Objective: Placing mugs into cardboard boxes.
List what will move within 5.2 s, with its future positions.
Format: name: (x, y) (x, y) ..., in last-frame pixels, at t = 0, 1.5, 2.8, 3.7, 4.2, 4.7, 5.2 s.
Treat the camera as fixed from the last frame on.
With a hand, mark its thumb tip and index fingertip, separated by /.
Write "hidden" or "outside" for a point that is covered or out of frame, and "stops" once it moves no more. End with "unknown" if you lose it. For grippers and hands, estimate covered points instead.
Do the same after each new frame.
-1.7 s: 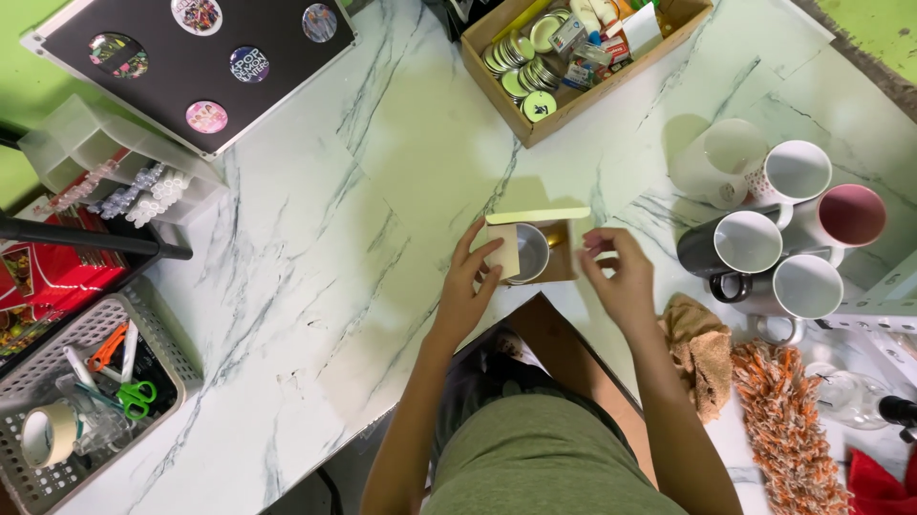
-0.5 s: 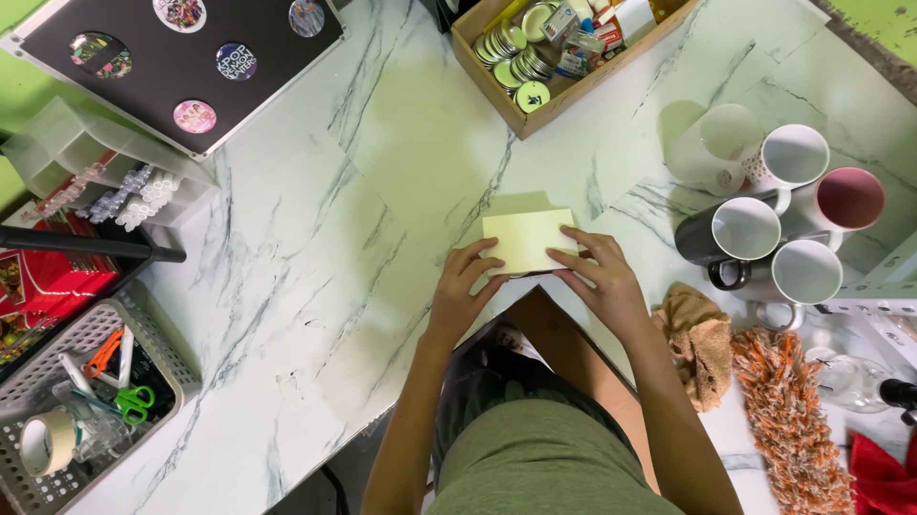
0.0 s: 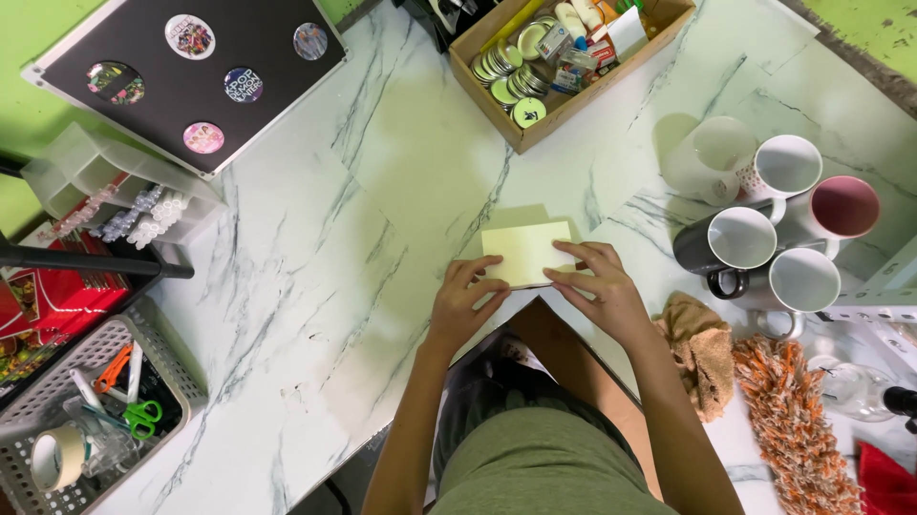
white cardboard box with gold mug inside: (527, 255) (533, 240) (586, 226) hidden hidden hidden hidden
orange fluffy duster: (792, 426) (792, 426) (615, 315) outside outside outside outside
left hand: (507, 293)/(502, 287) (540, 286)/(541, 277) (615, 377)/(621, 341) outside outside outside outside
right hand: (558, 288)/(545, 272) (570, 289)/(563, 264) (643, 361)/(663, 325) outside/(324, 499) outside outside outside

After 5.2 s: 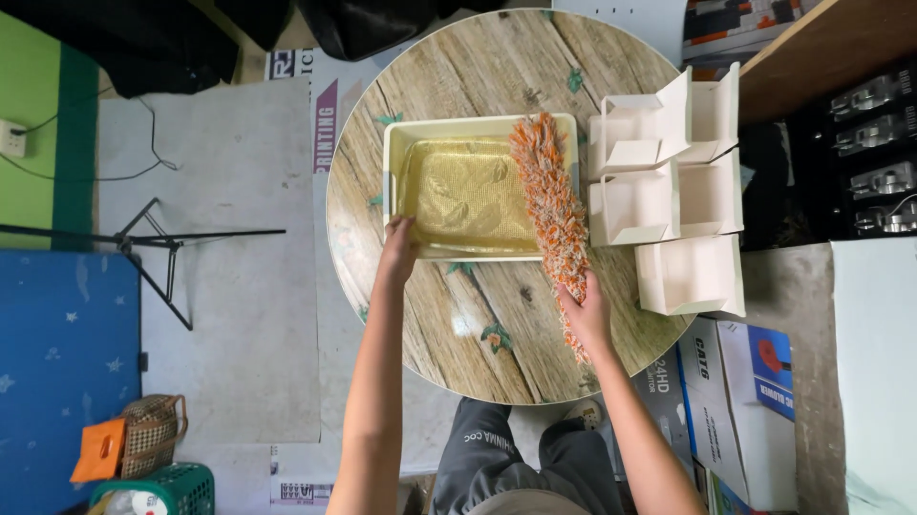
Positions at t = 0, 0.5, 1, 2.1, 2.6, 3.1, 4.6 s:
orange fluffy duster: (555, 222) (566, 225) (457, 226) (409, 276) (448, 340) (521, 293) (528, 348)
gold tray: (473, 195) (484, 190) (504, 175) (372, 249) (428, 242) (439, 246) (853, 487)
left hand: (410, 215)/(407, 212) (434, 212)/(427, 208) (428, 200)/(433, 194) (318, 320)/(331, 302) (378, 315)/(387, 303) (392, 309)/(397, 301) (702, 364)/(700, 356)
right hand: (559, 283)/(578, 267) (564, 283)/(578, 270) (519, 299)/(512, 290) (509, 309)/(501, 298) (466, 336)/(464, 332) (527, 295)/(525, 281) outside

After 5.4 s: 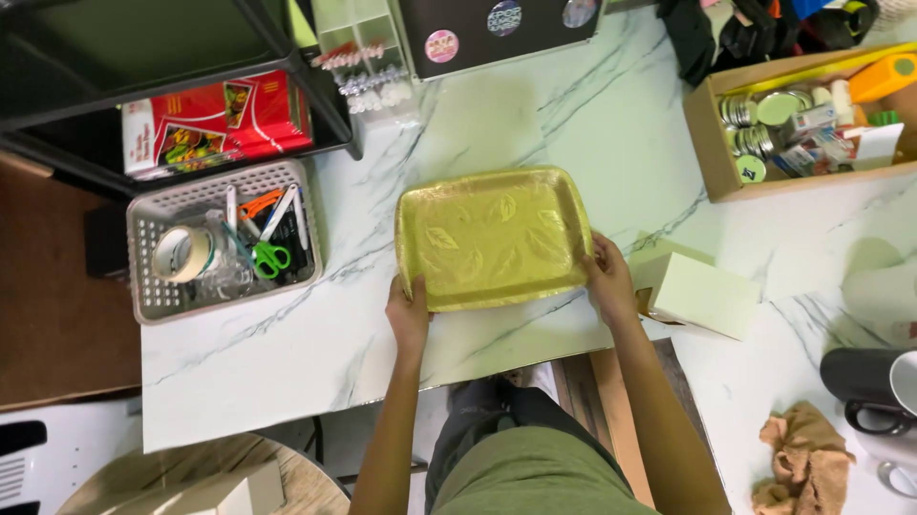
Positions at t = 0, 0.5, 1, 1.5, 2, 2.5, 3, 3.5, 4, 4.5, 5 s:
white cardboard box with gold mug inside: (698, 295) (698, 295) (702, 290) (619, 209) (537, 154) (551, 143) (513, 106) (475, 72) (470, 60) stops
gold tray: (494, 237) (531, 208) (568, 215) (565, 200) (576, 201) (578, 200) (544, 158) (512, 120) (507, 109) stops
left hand: (420, 276)/(418, 272) (465, 246)/(460, 235) (507, 255)/(496, 227) (510, 247)/(488, 212) (501, 237)/(494, 223) (503, 232)/(498, 228) (470, 186)/(465, 182) (447, 151)/(444, 151) (441, 138)/(436, 132) (462, 124)/(439, 93) (459, 134)/(451, 106)
right hand: (584, 255)/(589, 232) (589, 270)/(610, 231) (672, 304)/(707, 239) (618, 223)/(621, 158) (526, 187)/(514, 117) (603, 168)/(634, 117) (630, 155)/(644, 132) (594, 106)/(602, 77) (588, 97)/(597, 70) (480, 91)/(505, 45) (485, 84)/(506, 61)

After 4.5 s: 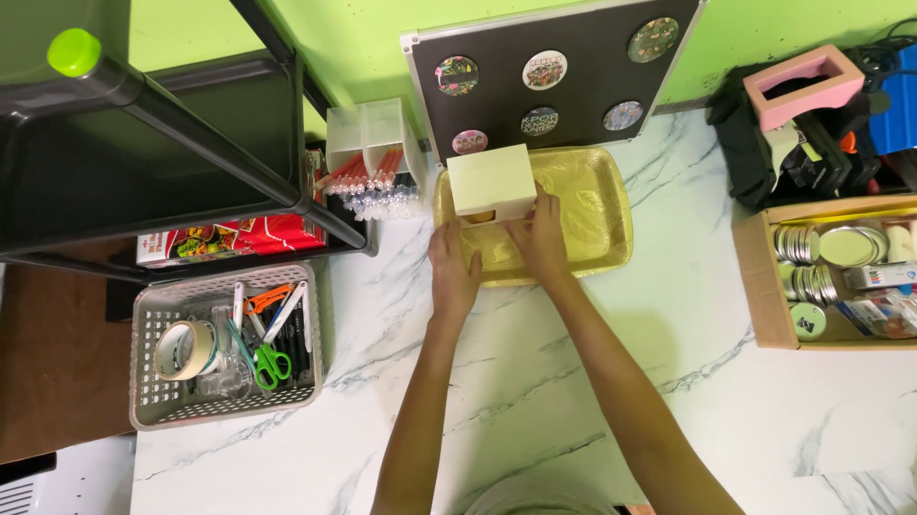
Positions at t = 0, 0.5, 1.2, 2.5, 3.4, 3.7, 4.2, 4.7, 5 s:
left hand: (478, 254)/(456, 221) (475, 264)/(468, 235) (478, 268)/(467, 232) (617, 451)/(638, 409) (592, 490)/(593, 458) outside outside outside outside
right hand: (500, 225)/(531, 181) (507, 216)/(532, 194) (509, 223)/(527, 190) (650, 456)/(687, 425) outside/(603, 470) outside outside outside outside

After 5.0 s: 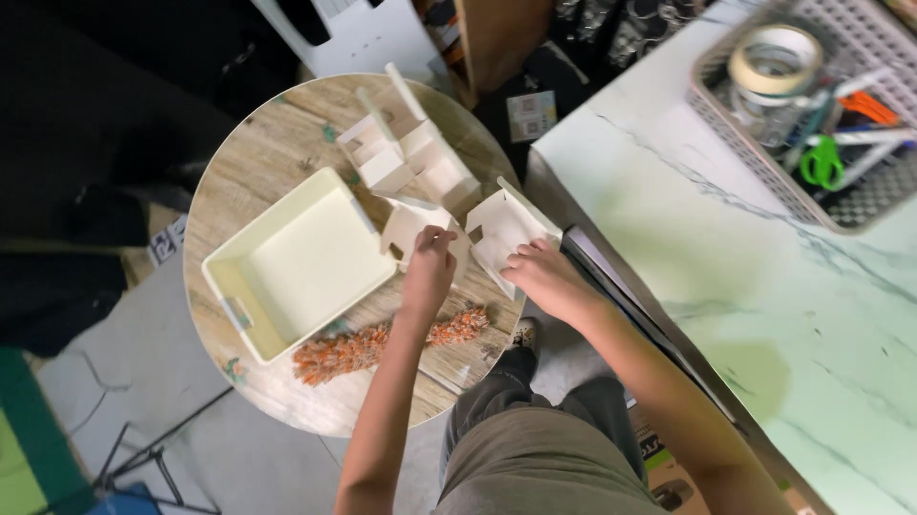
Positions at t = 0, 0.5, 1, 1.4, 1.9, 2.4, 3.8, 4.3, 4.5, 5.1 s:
white cardboard mug box: (509, 236) (851, 323) outside outside outside stops
white cardboard mug box: (421, 236) (672, 240) (900, 340) outside outside stops
white cardboard mug box: (441, 169) (441, 169) (441, 169) (441, 169) (441, 169) (468, 183) (910, 290) outside stops
white cardboard mug box: (372, 150) (372, 150) (372, 150) (372, 150) (372, 150) (400, 167) (788, 237) (829, 268) stops
white cardboard mug box: (400, 107) (400, 107) (400, 107) (400, 107) (400, 107) (400, 107) (400, 107) (400, 107) (400, 107) (446, 144)
left hand: (446, 257)/(454, 238) (706, 295)/(745, 269) (912, 422)/outside outside (677, 275)/(696, 262) (438, 214)/(417, 189) (740, 286)/(761, 273) (741, 273)/(767, 240) (616, 234)/(622, 213) (451, 260)/(446, 246)
right hand: (524, 281)/(511, 280) (834, 402)/(805, 368) outside outside (713, 323)/(720, 299) (490, 241)/(468, 226) (847, 332)/(827, 314) (824, 321)/(845, 327) (640, 285)/(648, 279) (458, 188)/(443, 173)

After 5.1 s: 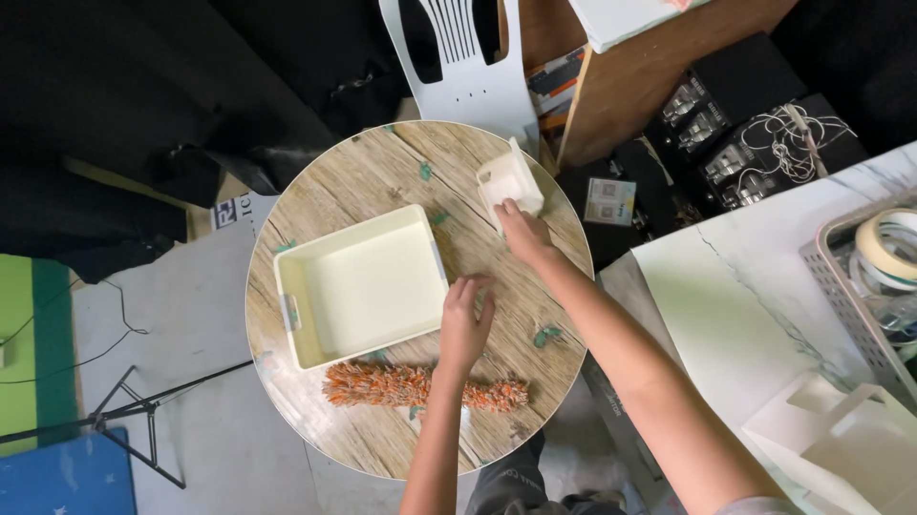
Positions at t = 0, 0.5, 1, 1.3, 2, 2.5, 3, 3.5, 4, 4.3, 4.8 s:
white cardboard mug box: (509, 186) (552, 238) (805, 303) (821, 307) (807, 294) (807, 294) (807, 294) hidden hidden hidden hidden
left hand: (489, 297)/(489, 282) (526, 289)/(529, 274) (710, 329)/(730, 292) (754, 386)/(777, 322) outside outside outside outside outside outside outside
right hand: (509, 229)/(499, 211) (555, 259)/(551, 253) (800, 371)/(810, 363) (808, 388)/(818, 377) outside outside outside outside outside outside outside

